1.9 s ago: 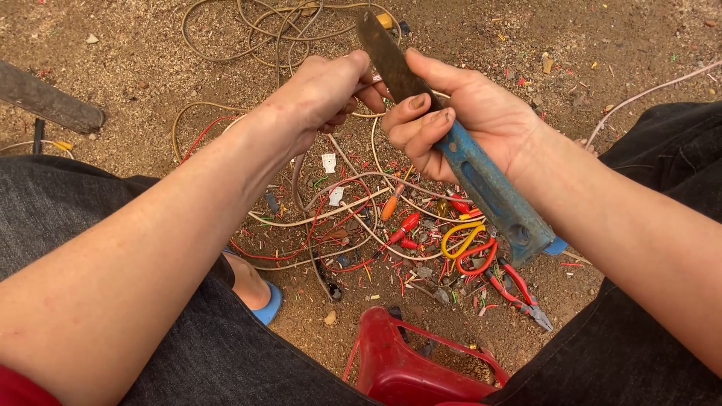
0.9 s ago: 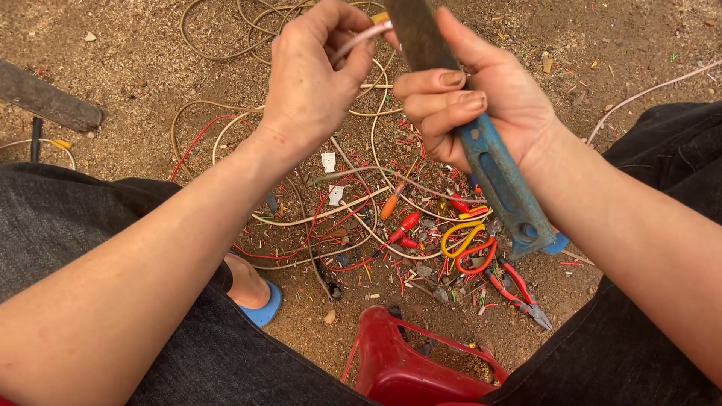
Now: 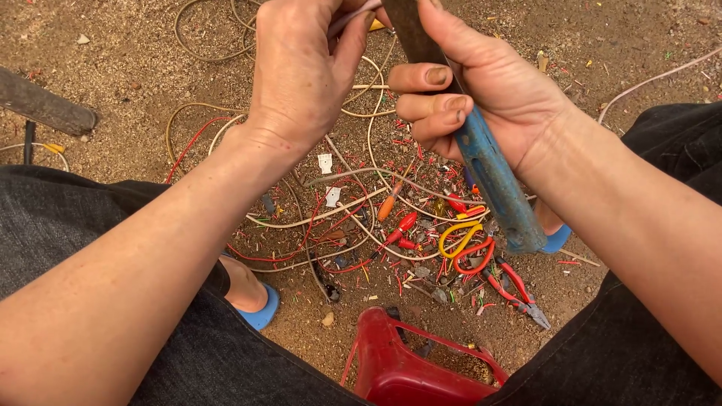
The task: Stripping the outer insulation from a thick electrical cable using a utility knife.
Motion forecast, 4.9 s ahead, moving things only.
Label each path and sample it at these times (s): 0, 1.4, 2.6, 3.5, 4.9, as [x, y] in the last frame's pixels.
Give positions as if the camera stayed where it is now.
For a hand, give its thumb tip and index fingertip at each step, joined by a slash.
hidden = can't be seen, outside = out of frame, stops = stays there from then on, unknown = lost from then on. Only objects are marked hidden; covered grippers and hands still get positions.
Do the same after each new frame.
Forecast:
blue-handled knife: [466, 115] [452, 127] [446, 132] [429, 135] [431, 134]
thick pinkish-white electrical cable: [354, 15] [368, 36] [367, 37] [371, 62] [359, 59]
left hand: [361, 7]/[375, 12] [369, 36]/[369, 46] [364, 40]/[363, 52] [371, 61]/[389, 71] [353, 41]/[369, 77]
right hand: [423, 4]/[387, 22] [404, 31]/[399, 49] [399, 40]/[393, 47] [380, 60]/[380, 75] [379, 56]/[374, 70]

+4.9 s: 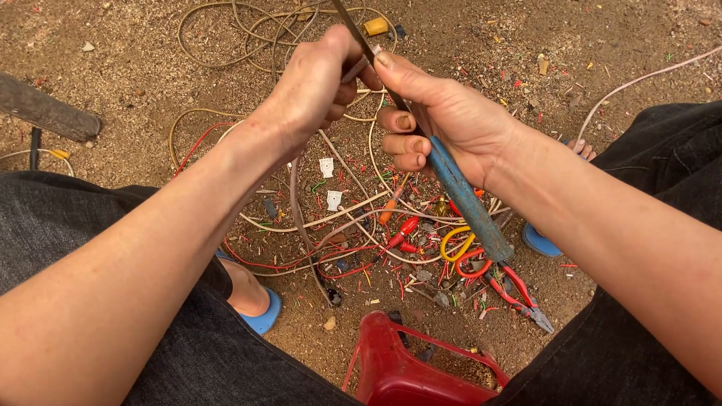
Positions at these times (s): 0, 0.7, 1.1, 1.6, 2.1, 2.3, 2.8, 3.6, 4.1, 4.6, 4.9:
blue-handled knife: [430, 140] [431, 141] [429, 150] [421, 151] [431, 152] [437, 143] [440, 144] [435, 151] [430, 157] [441, 156] [447, 139]
thick pinkish-white electrical cable: [359, 67] [371, 62] [377, 73] [377, 72] [374, 86] [376, 76] [380, 78] [372, 92] [373, 95] [372, 107] [372, 97]
left hand: [353, 49]/[369, 84] [377, 19]/[359, 78] [377, 40]/[368, 96] [373, 37]/[363, 92] [372, 50]/[374, 101] [379, 32]/[370, 91] [387, 28]/[368, 94] [380, 48]/[361, 111] [383, 64]/[361, 110] [387, 73]/[326, 129] [374, 58]/[358, 143]
right hand: [378, 64]/[373, 77] [377, 64]/[384, 78] [375, 83]/[383, 94] [372, 86]/[370, 50] [373, 100]/[365, 69] [378, 88]/[368, 60] [387, 83]/[374, 65] [378, 96]/[365, 84] [374, 110]/[362, 84] [375, 117]/[355, 112] [384, 88]/[382, 110]

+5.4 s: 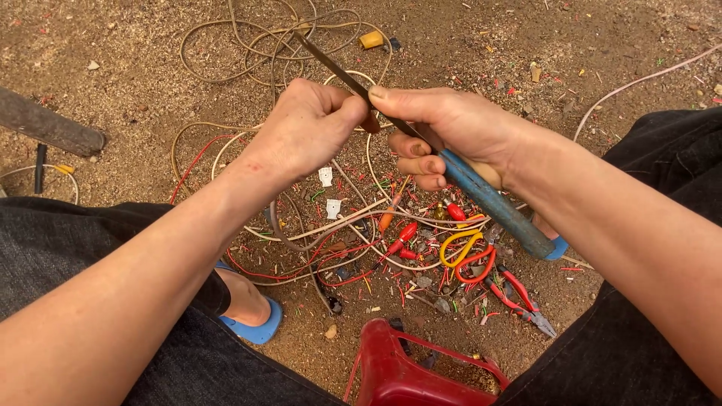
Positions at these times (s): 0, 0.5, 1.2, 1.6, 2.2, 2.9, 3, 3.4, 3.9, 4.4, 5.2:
blue-handled knife: [435, 147] [427, 147] [441, 133] [434, 137] [497, 139] [455, 141] [452, 146] [446, 151] [447, 151] [445, 152] [454, 157]
thick pinkish-white electrical cable: [368, 107] [367, 93] [378, 68] [377, 73] [333, 80] [367, 76] [368, 76] [377, 76] [379, 77] [379, 77] [373, 71]
left hand: [367, 102]/[374, 142] [374, 81]/[377, 126] [387, 63]/[388, 106] [385, 70]/[378, 116] [339, 86]/[356, 118] [361, 91]/[381, 108] [359, 85]/[380, 105] [372, 80]/[368, 103] [369, 82]/[359, 97] [370, 85]/[358, 100] [371, 81]/[381, 102]
right hand: [371, 97]/[373, 116] [367, 90]/[354, 95] [377, 65]/[366, 60] [376, 70]/[370, 63] [464, 89]/[462, 108] [395, 76]/[391, 63] [387, 86]/[376, 65] [382, 92]/[385, 91] [383, 91]/[388, 92] [382, 93]/[385, 92] [390, 102]/[362, 64]

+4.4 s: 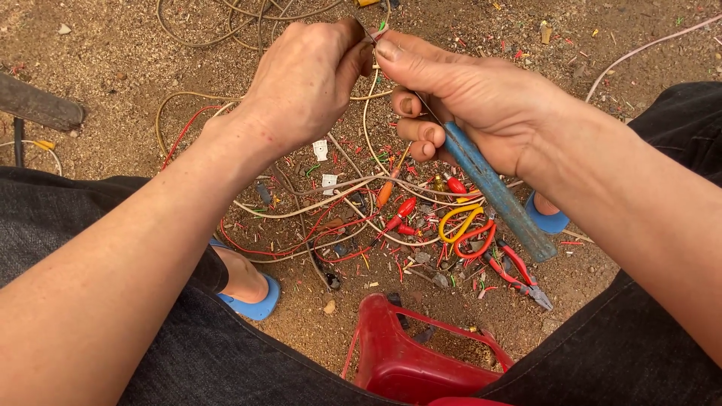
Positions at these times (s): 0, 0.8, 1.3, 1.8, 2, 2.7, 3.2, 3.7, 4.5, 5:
blue-handled knife: [448, 126] [458, 133] [455, 130] [454, 129] [453, 129] [439, 128] [435, 131] [429, 123] [431, 129] [476, 102]
thick pinkish-white electrical cable: [373, 38] [367, 32] [368, 27] [368, 30] [368, 29] [369, 41] [369, 52] [371, 34] [369, 35] [367, 29]
left hand: [363, 49]/[351, 67] [364, 44]/[377, 69] [357, 39]/[374, 69] [353, 43]/[370, 73] [355, 42]/[370, 72] [360, 50]/[368, 80] [366, 60]/[367, 90] [364, 37]/[357, 63] [361, 41]/[346, 74] [365, 38]/[377, 75]
right hand: [376, 59]/[380, 56] [386, 69]/[353, 23] [384, 62]/[358, 25] [385, 61]/[362, 31] [385, 60]/[361, 32] [371, 47]/[378, 50] [368, 52]/[383, 64] [370, 41]/[376, 43] [370, 50]/[375, 42] [401, 18]/[419, 32]

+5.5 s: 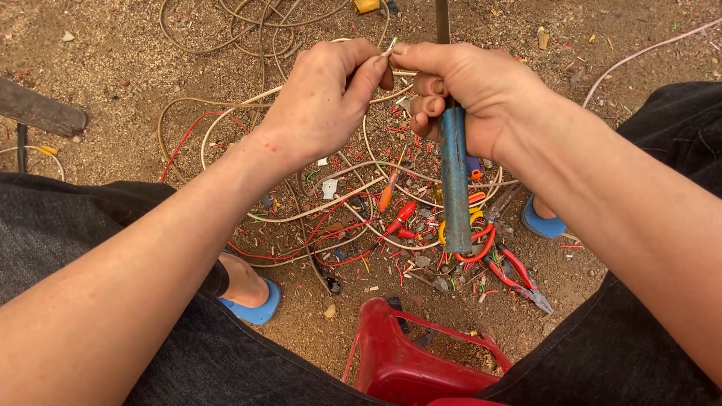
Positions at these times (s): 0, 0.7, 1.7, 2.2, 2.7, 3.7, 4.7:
blue-handled knife: [451, 113] [435, 125] [446, 114] [447, 115] [455, 108] [449, 125] [438, 129]
thick pinkish-white electrical cable: [384, 55] [386, 65] [388, 58] [387, 65] [392, 55] [367, 23] [371, 42]
left hand: [383, 59]/[384, 90] [379, 72]/[367, 104] [390, 55]/[391, 100] [381, 75]/[388, 109] [388, 60]/[392, 96] [359, 25]/[342, 49] [367, 38]/[368, 86]
right hand: [389, 51]/[408, 60] [393, 68]/[408, 63] [395, 56]/[407, 57] [394, 66]/[415, 70] [397, 53]/[424, 60] [377, 56]/[361, 40] [374, 48]/[386, 55]

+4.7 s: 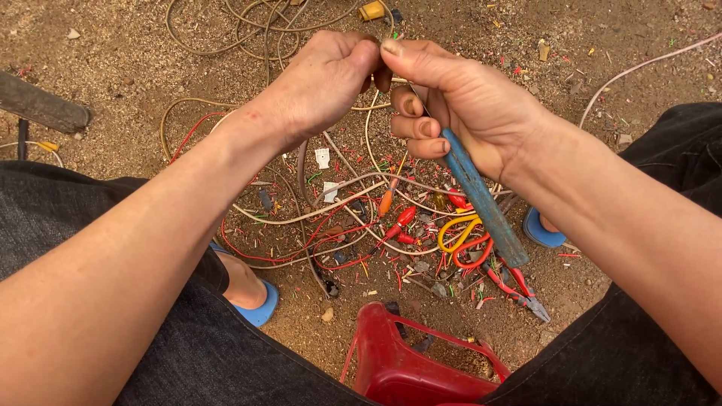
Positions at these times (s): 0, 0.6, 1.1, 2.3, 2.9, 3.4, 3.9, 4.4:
blue-handled knife: [444, 133] [437, 145] [445, 133] [443, 135] [438, 145] [451, 119] [459, 125] [451, 136]
thick pinkish-white electrical cable: [381, 47] [373, 67] [382, 72] [400, 84] [412, 88] [403, 91] [409, 116] [410, 96]
left hand: [377, 43]/[377, 90] [379, 57]/[353, 96] [378, 75]/[370, 104] [390, 90]/[398, 95] [400, 102]/[388, 117] [397, 102]/[392, 126] [402, 128]/[396, 150] [406, 106]/[405, 130]
right hand: [385, 53]/[396, 60] [376, 63]/[389, 80] [385, 52]/[390, 85] [405, 85]/[424, 89] [423, 91]/[425, 87] [420, 98]/[426, 100] [426, 124]/[420, 128] [406, 99]/[412, 117]

